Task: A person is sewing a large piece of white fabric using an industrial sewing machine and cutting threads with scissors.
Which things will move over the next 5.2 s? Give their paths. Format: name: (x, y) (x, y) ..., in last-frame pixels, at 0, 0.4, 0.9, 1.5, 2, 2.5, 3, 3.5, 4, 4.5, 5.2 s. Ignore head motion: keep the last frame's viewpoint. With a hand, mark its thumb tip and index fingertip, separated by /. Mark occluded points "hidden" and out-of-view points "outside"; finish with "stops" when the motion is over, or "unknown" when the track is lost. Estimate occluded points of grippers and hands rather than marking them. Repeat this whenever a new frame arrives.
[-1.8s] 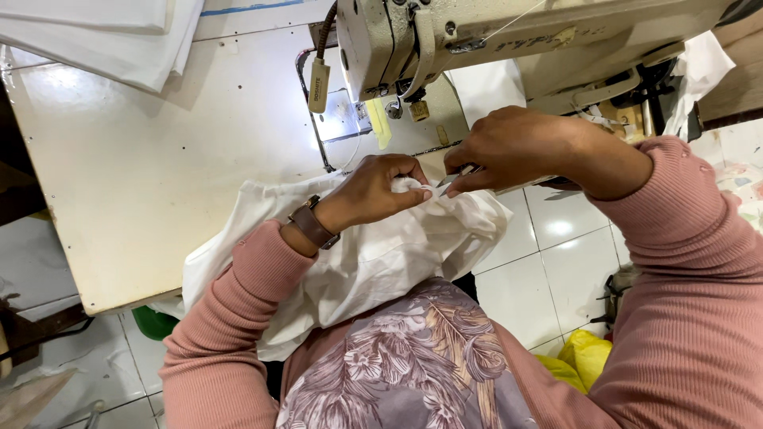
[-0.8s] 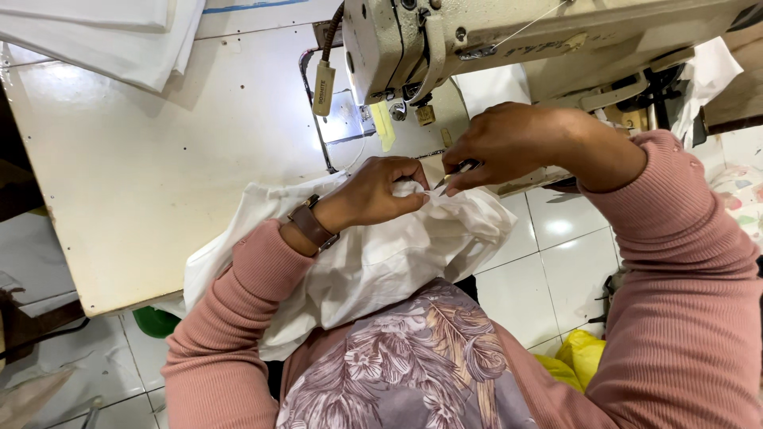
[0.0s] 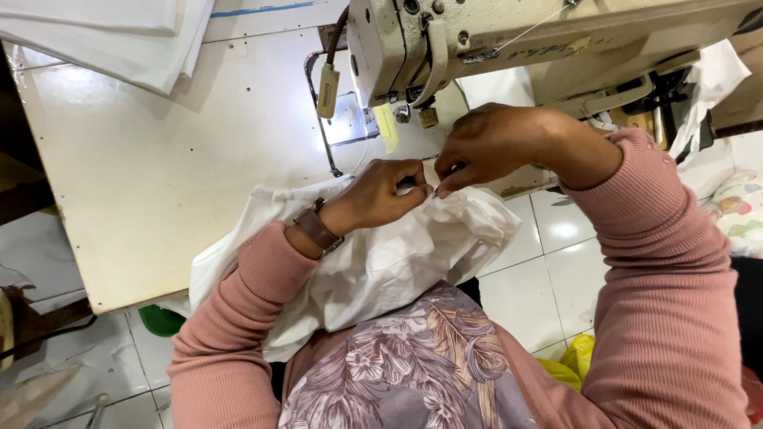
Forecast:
large white fabric garment: (372, 265) (379, 250) (317, 258) (291, 335) stops
metal thread snips: (451, 175) (511, 125) (596, 115) (496, 167) (402, 173) (387, 206) (386, 209) (387, 212) (400, 226) (636, 148) (512, 134)
white label strip: hidden (621, 121) (556, 154) (462, 204) (360, 228) (369, 225) (367, 225) (370, 226) (521, 175) (634, 136) (640, 138)
small white label piece: hidden hidden hidden hidden hidden (379, 200) (377, 200) (379, 200) (394, 204) (410, 201) (366, 200)
left hand: (426, 189)/(419, 194) (401, 206)/(397, 205) (260, 306)/(270, 280) (461, 240)/(454, 196) (367, 218)/(369, 201) (369, 221)/(372, 191) (371, 226)/(378, 195) (373, 226)/(378, 194) (398, 215)/(382, 171) (402, 215)/(406, 207) (362, 213)/(353, 189)
right hand: (440, 194)/(457, 188) (505, 134)/(507, 117) (592, 124)/(605, 113) (465, 189)/(469, 180) (407, 177)/(385, 172) (390, 207)/(381, 224) (386, 208)/(379, 223) (387, 209)/(383, 224) (381, 238)/(383, 230) (635, 146)/(641, 135) (454, 158)/(455, 138)

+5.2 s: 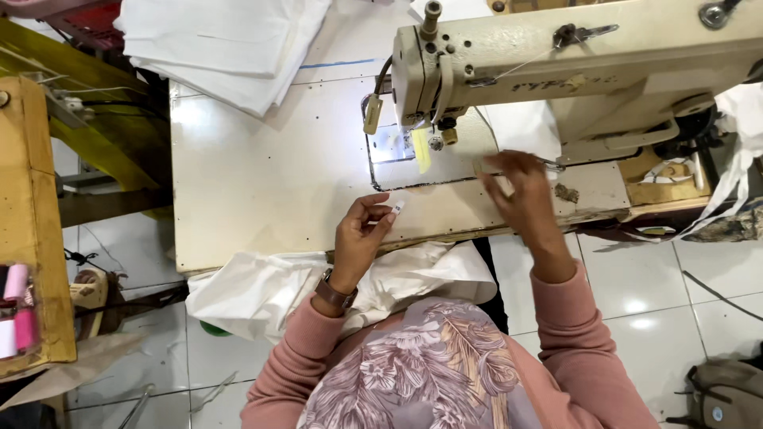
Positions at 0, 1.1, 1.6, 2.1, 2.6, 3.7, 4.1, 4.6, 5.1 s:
small white label piece: (397, 205) hidden hidden (375, 211) (378, 226) (387, 232) (386, 233) (401, 227) (437, 290)
left hand: (393, 216)/(387, 195) (356, 141)/(361, 131) (303, 125)/(311, 105) (362, 216)/(360, 184) (373, 236)/(372, 223) (381, 234)/(379, 231) (382, 235)/(380, 233) (335, 238)/(331, 226) (234, 300)/(201, 271)
right hand: (479, 180)/(480, 162) (410, 164)/(405, 156) (422, 191)/(411, 182) (386, 210)/(384, 204) (390, 217)/(389, 215) (395, 234)/(394, 224) (393, 235)/(394, 228) (404, 230)/(405, 226) (440, 297)/(438, 292)

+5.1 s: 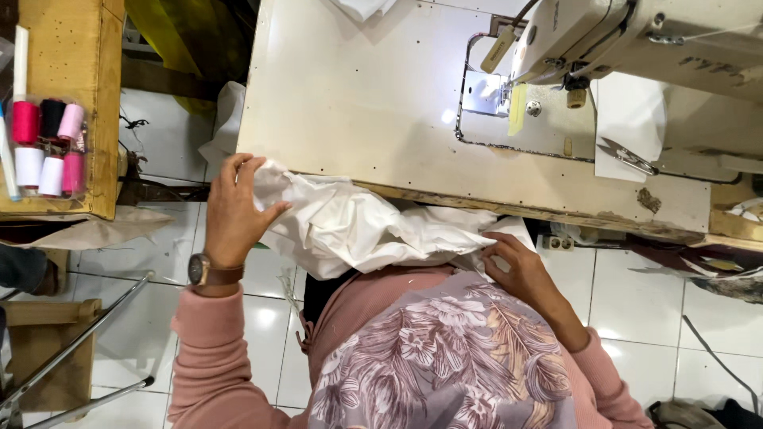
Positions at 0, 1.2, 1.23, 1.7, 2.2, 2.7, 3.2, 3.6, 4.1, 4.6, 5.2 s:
large white fabric garment: (364, 226) (323, 140) (322, 140) (320, 127) (379, 141) (399, 111) (374, 108) (361, 108) stops
small white label piece: (483, 254) (554, 261) (554, 257) hidden hidden hidden (517, 139) (507, 147) (519, 156) (532, 154) (503, 163)
left hand: (285, 204)/(262, 165) (368, 48)/(368, 16) (366, 51)/(372, 22) (447, 108)/(435, 101) (478, 79)/(493, 78) (415, 109)/(414, 74) (359, 70)/(373, 39) (481, 132)/(489, 128) (468, 140)/(501, 128) (475, 142)/(502, 136) (490, 118)/(496, 123)
right hand: (484, 262)/(484, 256) (556, 266)/(562, 263) (556, 263)/(560, 262) (475, 137)/(478, 137) (526, 129)/(532, 136) (569, 143)/(571, 139) (521, 143)/(523, 142) (510, 151)/(512, 149) (524, 156)/(525, 156) (538, 155)/(539, 156) (509, 162)/(512, 162)

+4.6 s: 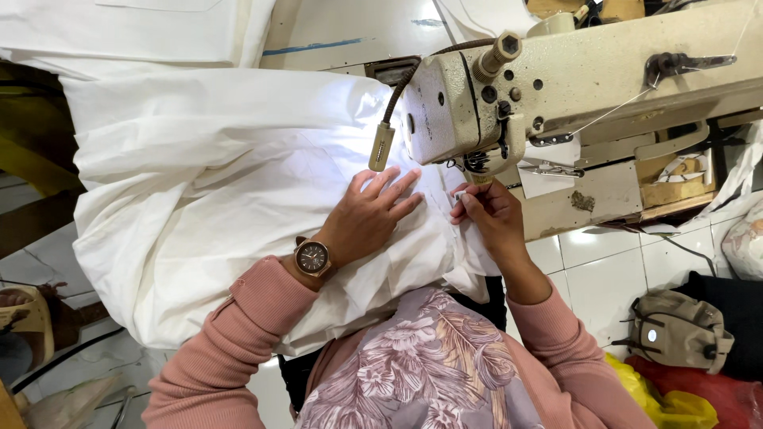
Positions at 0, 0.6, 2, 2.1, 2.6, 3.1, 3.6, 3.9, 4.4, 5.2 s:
small white label piece: (459, 195) (434, 216) (452, 207) (452, 207) (437, 202) (438, 197) (441, 196) (440, 202) (439, 201) (433, 208)
left hand: (397, 208)/(423, 193) (404, 175)/(413, 176) (416, 186)/(414, 188) (412, 184)/(412, 188) (415, 181)/(417, 186) (432, 188)/(428, 186) (438, 188)/(429, 187) (429, 208)/(426, 194) (427, 200)/(420, 204) (424, 211)/(419, 207)
right hand: (466, 195)/(467, 196) (440, 215)/(443, 211) (456, 207)/(458, 204) (456, 208)/(459, 205) (439, 209)/(442, 205) (439, 201)/(445, 202) (441, 201)/(448, 201) (444, 203)/(450, 202) (447, 206)/(450, 200) (437, 208)/(441, 204)

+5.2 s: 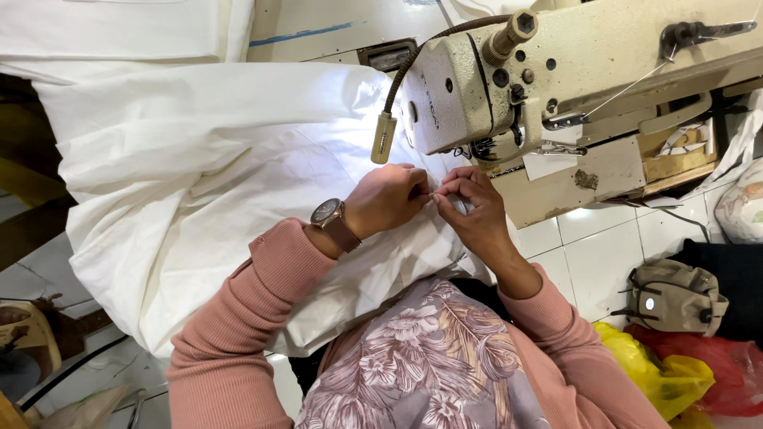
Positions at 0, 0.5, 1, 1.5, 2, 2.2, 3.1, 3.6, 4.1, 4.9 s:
large white fabric garment: (262, 200) (261, 201) (260, 203) (262, 200) (275, 198) (274, 202) (243, 241) (247, 278) (241, 261) (228, 249)
small white label piece: (432, 195) (431, 190) (431, 188) (430, 186) hidden hidden (406, 234) (394, 247) (395, 238) (393, 225)
left hand: (422, 199)/(418, 195) (418, 192)/(415, 192) (420, 191)/(415, 190) (420, 189)/(416, 186) (375, 160)/(373, 119) (383, 157)/(389, 137) (374, 234)/(371, 220) (373, 256)/(369, 240) (388, 250)/(383, 231) (383, 229)/(378, 225)
right hand: (436, 195)/(440, 191) (438, 190)/(441, 185) (439, 190)/(439, 187) (432, 190)/(437, 187) (409, 178)/(414, 179) (421, 181)/(427, 182) (411, 239)/(411, 231) (408, 251)/(406, 248) (401, 241)/(403, 236) (403, 232)/(403, 224)

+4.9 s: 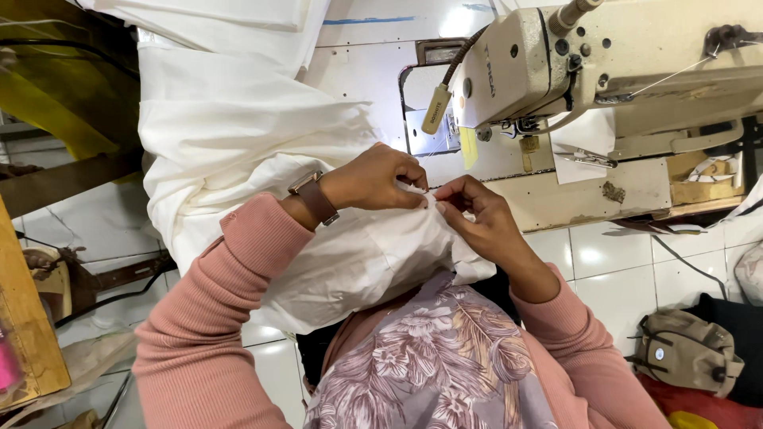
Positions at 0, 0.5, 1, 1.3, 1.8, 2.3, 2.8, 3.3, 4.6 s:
large white fabric garment: (280, 197) (277, 192) (275, 187) (276, 186) (277, 179) (275, 174) (268, 174) stops
left hand: (423, 200)/(417, 197) (417, 197)/(417, 194) (419, 198)/(418, 194) (418, 197)/(421, 192) (422, 189)/(428, 183) (398, 207)/(403, 201) stops
right hand: (441, 205)/(441, 199) (431, 204)/(436, 205) (430, 215)/(437, 208) (435, 225)/(434, 224) (458, 207)/(455, 197) (414, 169)/(407, 149) (449, 160)/(447, 153) (444, 184)/(435, 173) (446, 161)/(446, 148)

